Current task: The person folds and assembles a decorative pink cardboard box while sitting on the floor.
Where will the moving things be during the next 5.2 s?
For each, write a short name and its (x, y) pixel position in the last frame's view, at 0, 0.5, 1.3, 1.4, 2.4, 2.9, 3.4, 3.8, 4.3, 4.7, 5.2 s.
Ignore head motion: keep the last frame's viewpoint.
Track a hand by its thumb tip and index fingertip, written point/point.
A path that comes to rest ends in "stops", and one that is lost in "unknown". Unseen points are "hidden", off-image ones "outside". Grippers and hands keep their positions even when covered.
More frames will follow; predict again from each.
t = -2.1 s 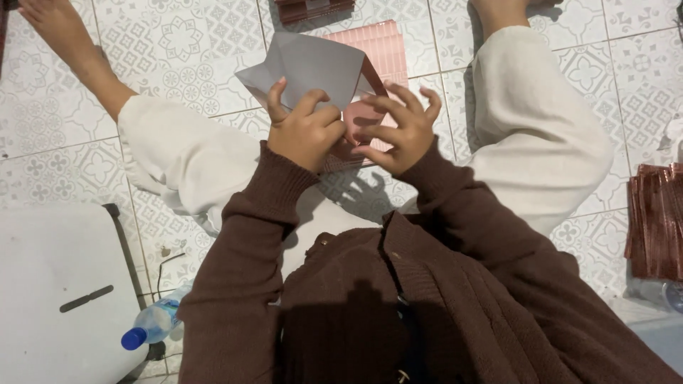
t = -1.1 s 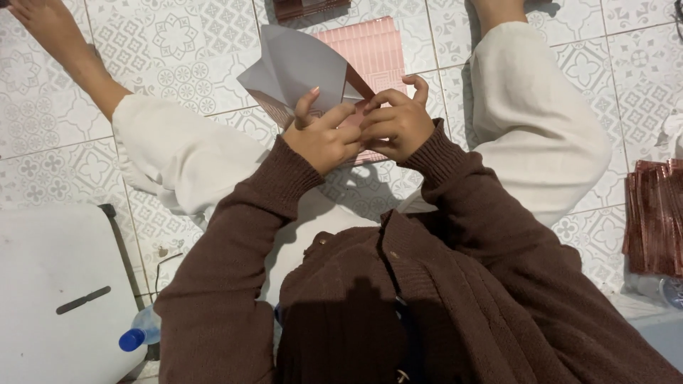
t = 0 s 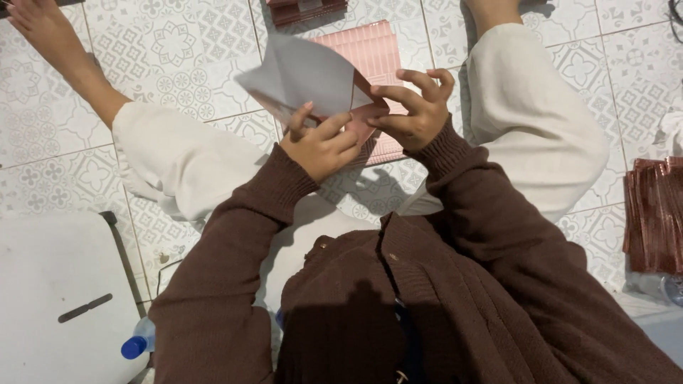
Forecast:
pink patterned paper gift bag: (315, 94) (328, 103) (330, 134) (336, 129) (346, 94) (361, 79) (374, 96) (374, 91) (375, 86) (376, 79) (374, 78)
left hand: (349, 131)/(356, 138) (351, 151)/(332, 135) (293, 97)/(305, 78) (303, 87)/(310, 62) (357, 157)/(354, 128) (363, 118)/(370, 107) (357, 120)/(352, 112) (360, 126)/(348, 110) (355, 113)/(363, 95) (372, 117)/(363, 112) (368, 117)/(364, 116)
right hand: (362, 120)/(373, 114) (373, 134)/(373, 128) (377, 171)/(382, 131) (372, 168)/(378, 131) (385, 128)/(406, 129) (390, 120)/(392, 108) (392, 103)/(403, 102) (380, 126)/(382, 115) (382, 117)/(382, 113) (384, 112)/(384, 112) (384, 112)/(385, 113)

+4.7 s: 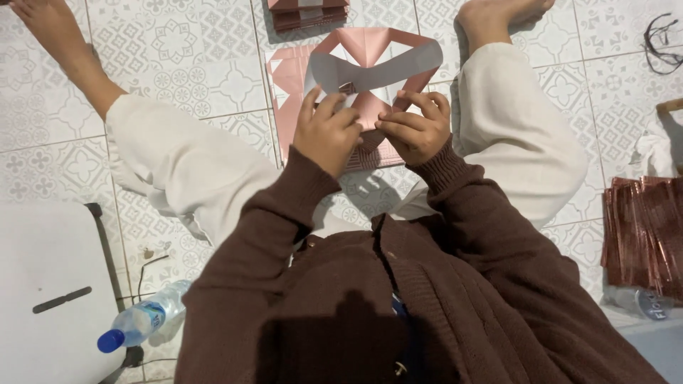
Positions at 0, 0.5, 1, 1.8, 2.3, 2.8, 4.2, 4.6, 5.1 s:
pink patterned paper gift bag: (369, 91) (368, 90) (370, 89) (348, 92) (359, 112) (363, 109) (346, 92) stops
left hand: (364, 127)/(356, 121) (361, 126)/(357, 126) (365, 127)/(360, 127) (383, 133)/(372, 135) (377, 53)/(382, 49) (385, 59)/(382, 67) (358, 165)/(347, 124) (348, 142)/(344, 138) (354, 150)/(351, 123)
right hand: (376, 122)/(376, 122) (376, 122)/(377, 123) (365, 127)/(371, 124) (396, 112)/(409, 99) (395, 108)/(402, 99) (397, 103)/(402, 99) (389, 110)/(396, 100) (365, 143)/(370, 123) (362, 137)/(365, 123)

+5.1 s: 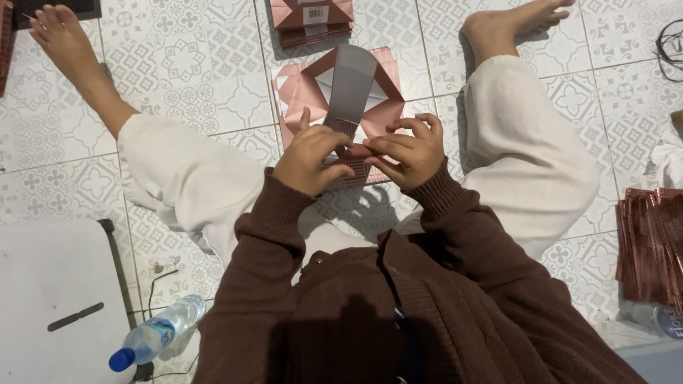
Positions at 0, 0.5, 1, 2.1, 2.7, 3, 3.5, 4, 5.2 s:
pink patterned paper gift bag: (348, 109) (351, 112) (352, 109) (352, 109) (349, 103) (341, 102) (339, 106) (340, 124) (340, 139)
left hand: (356, 170)/(353, 143) (353, 157)/(352, 139) (356, 152)/(354, 135) (356, 153)/(355, 145) (363, 141)/(356, 146) (363, 142)/(358, 145) (359, 146)/(356, 152) (310, 157)/(309, 147) (335, 174)/(325, 163)
right hand: (364, 156)/(367, 142) (366, 155)/(367, 148) (365, 154)/(364, 150) (363, 156)/(363, 153) (366, 150)/(368, 144) (380, 152)/(383, 145) (382, 151)/(378, 146) (379, 154)/(378, 140) (372, 170)/(382, 160)

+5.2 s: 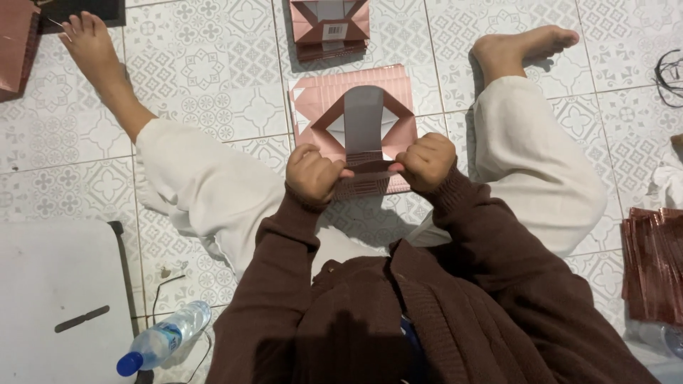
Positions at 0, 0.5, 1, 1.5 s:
pink patterned paper gift bag: (361, 139) (365, 135) (365, 139) (372, 149)
left hand: (355, 171)/(344, 162) (353, 192)/(340, 162) (339, 204)/(308, 133) (337, 187)/(326, 133)
right hand: (391, 168)/(399, 160) (407, 190)/(394, 154) (408, 192)/(425, 123) (415, 158)/(412, 134)

